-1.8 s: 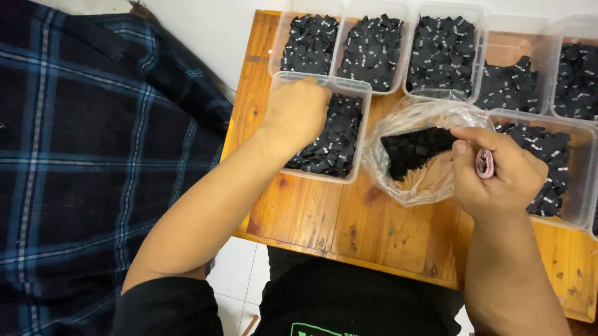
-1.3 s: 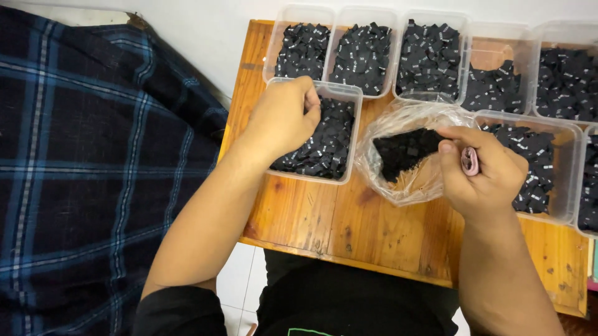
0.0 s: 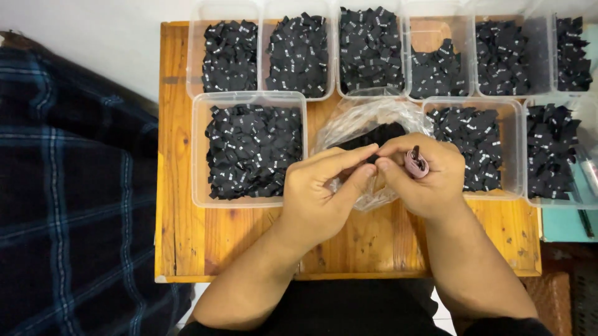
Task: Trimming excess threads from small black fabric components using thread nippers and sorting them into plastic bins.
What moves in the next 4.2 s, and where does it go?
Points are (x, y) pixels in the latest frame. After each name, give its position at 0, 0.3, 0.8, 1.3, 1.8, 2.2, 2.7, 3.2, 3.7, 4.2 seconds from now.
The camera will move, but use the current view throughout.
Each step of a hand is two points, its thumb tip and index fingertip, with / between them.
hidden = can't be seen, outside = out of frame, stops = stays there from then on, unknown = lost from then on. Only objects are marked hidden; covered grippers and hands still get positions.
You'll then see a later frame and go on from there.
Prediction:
pink-handled thread nippers: (416, 163) (421, 168) (424, 165) (425, 157) (418, 164) (419, 164) (410, 169) (373, 168) stops
small black fabric label: (373, 159) (373, 162) (373, 160) (373, 161) (373, 160) (371, 161) (370, 161) (352, 162) (349, 159) (352, 163)
left hand: (374, 167)/(378, 151) (364, 163)/(374, 153) (369, 166)/(363, 153) (359, 164)/(368, 155) (368, 169)/(369, 152) (365, 167)/(366, 155) (363, 164)/(364, 152) (345, 158)/(350, 153) (347, 159)/(350, 155) (351, 163)/(352, 162)
right hand: (377, 157)/(378, 153) (375, 157)/(377, 155) (387, 159)/(383, 155) (386, 153)/(386, 150) (378, 155)/(378, 153) (382, 158)/(378, 154) (376, 160)/(375, 160) (363, 176)/(358, 165) (362, 177)/(356, 164) (369, 178)/(364, 170)

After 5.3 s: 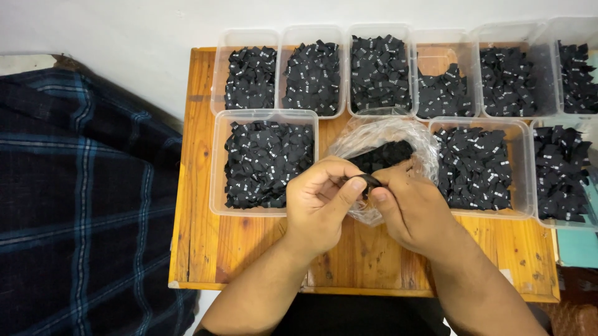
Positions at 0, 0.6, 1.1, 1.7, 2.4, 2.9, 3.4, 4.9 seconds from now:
pink-handled thread nippers: (378, 186) (414, 185) (409, 185) (410, 184) (417, 182) (417, 182) (402, 180) (379, 189)
small black fabric label: (363, 177) (386, 190) (380, 184) (373, 176) (373, 178) (377, 181) (370, 175) (368, 186)
left hand: (363, 180)/(362, 178) (380, 184)/(387, 181) (374, 184)/(391, 178) (371, 184)/(372, 165) (370, 181)/(376, 161) (376, 185)/(377, 157) (361, 179)/(364, 168) (363, 184)/(368, 184)
right hand: (377, 190)/(367, 183) (394, 187)/(384, 185) (385, 189)/(379, 184) (381, 185)/(379, 183) (383, 180)/(383, 172) (386, 184)/(382, 181) (398, 184)/(378, 181) (376, 193)/(371, 194)

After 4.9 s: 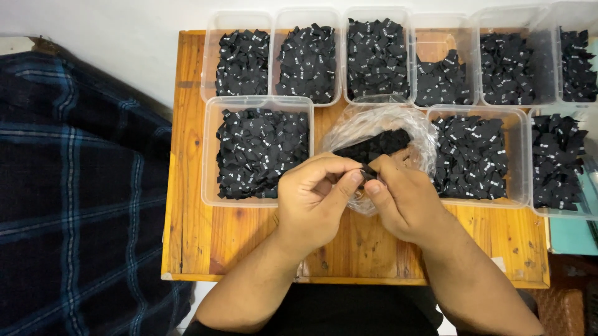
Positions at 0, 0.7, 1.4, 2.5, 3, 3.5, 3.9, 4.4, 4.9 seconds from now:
pink-handled thread nippers: (375, 175) (373, 175) (374, 177) (373, 178) (384, 186) (423, 180) (413, 176) (432, 155) (450, 67)
small black fabric label: (363, 172) (363, 172) (362, 175) (365, 173) (380, 179) (377, 174) (374, 170) hidden hidden
left hand: (359, 170)/(364, 170) (358, 171)/(363, 173) (360, 175)/(363, 177) (361, 174)/(366, 174) (378, 183)/(381, 186) (370, 176)/(376, 167) (367, 174)/(375, 162) (342, 166)/(350, 146) (294, 150)/(295, 141)
right hand: (371, 180)/(366, 181) (372, 180)/(367, 185) (372, 180)/(368, 184) (375, 183)/(377, 197) (386, 190)/(387, 213) (406, 176)/(395, 179) (383, 177)/(383, 165) (398, 154)/(397, 155) (423, 79)/(425, 79)

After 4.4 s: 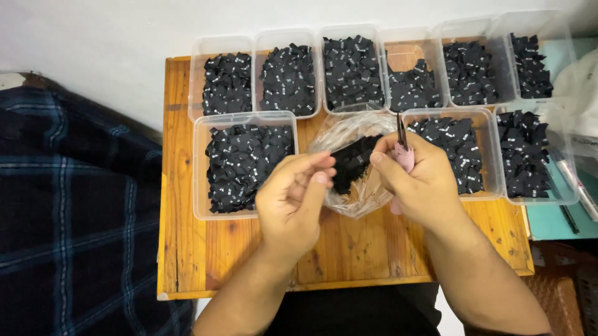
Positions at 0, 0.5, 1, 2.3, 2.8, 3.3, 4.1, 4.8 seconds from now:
pink-handled thread nippers: (404, 155) (415, 76) (420, 83) (406, 173) (405, 172) (386, 179) (397, 172) (402, 168)
small black fabric label: hidden hidden hidden (261, 151) (240, 155) (338, 169) (356, 169) (365, 164)
left hand: (322, 171)/(328, 152) (278, 161)/(279, 153) (249, 162)/(263, 157) (263, 154)/(263, 146) (245, 148)/(250, 154) (324, 173)/(323, 169) (343, 172)/(344, 166) (360, 167)/(363, 158)
right hand: (374, 157)/(373, 157) (392, 88)/(394, 88) (401, 84)/(398, 70) (381, 154)/(377, 138) (381, 156)/(377, 138) (358, 178)/(354, 169) (366, 169)/(366, 164) (371, 162)/(370, 161)

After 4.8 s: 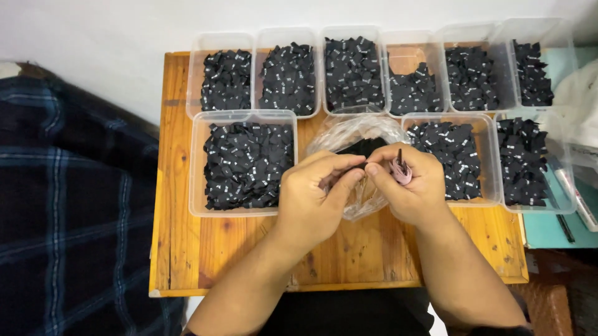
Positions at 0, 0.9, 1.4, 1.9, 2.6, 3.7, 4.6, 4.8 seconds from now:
pink-handled thread nippers: (401, 170) (392, 165) (373, 172) (376, 174) (374, 180) (371, 183) (370, 174) (367, 175)
small black fabric label: (363, 165) (352, 162) (348, 169) (351, 172) (354, 180) (352, 179) (341, 164) (342, 163)
left hand: (359, 168)/(362, 159) (345, 162)/(348, 156) (341, 165)/(344, 159) (344, 172)/(347, 169) (348, 179)/(351, 179) (347, 179)/(348, 182) (333, 163)/(337, 154) (334, 165)/(339, 157)
right hand: (370, 163)/(369, 163) (368, 168)/(363, 156) (361, 171)/(357, 165) (360, 175)/(359, 164) (355, 184)/(357, 171) (354, 185)/(351, 179) (360, 172)/(356, 171) (357, 171)/(354, 171)

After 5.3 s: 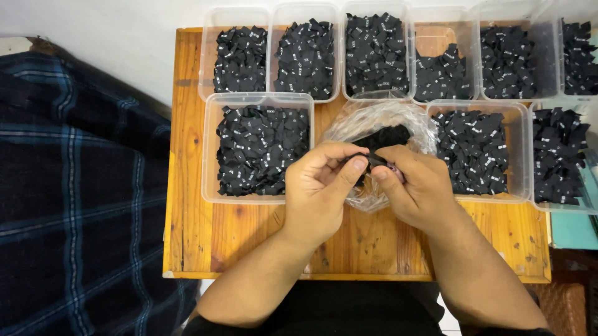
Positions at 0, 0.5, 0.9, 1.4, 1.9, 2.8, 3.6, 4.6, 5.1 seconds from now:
pink-handled thread nippers: (389, 167) (389, 168) (385, 166) (384, 167) (373, 160) (382, 173) stops
small black fabric label: (364, 156) (364, 158) (361, 154) (363, 155) (359, 149) (373, 161) stops
left hand: (361, 161)/(365, 152) (362, 162)/(364, 151) (363, 158)/(361, 149) (363, 159)/(361, 152) (356, 154)/(356, 146) (373, 164)/(374, 159) (371, 164)/(374, 168) (369, 163)/(372, 167) (364, 161)/(368, 163)
right hand: (376, 165)/(374, 164) (377, 165)/(373, 164) (376, 164)/(373, 167) (376, 165)/(371, 167) (377, 160)/(368, 177) (388, 174)/(376, 196) (385, 178)/(378, 198) (386, 174)/(378, 200) (384, 172)/(381, 205)

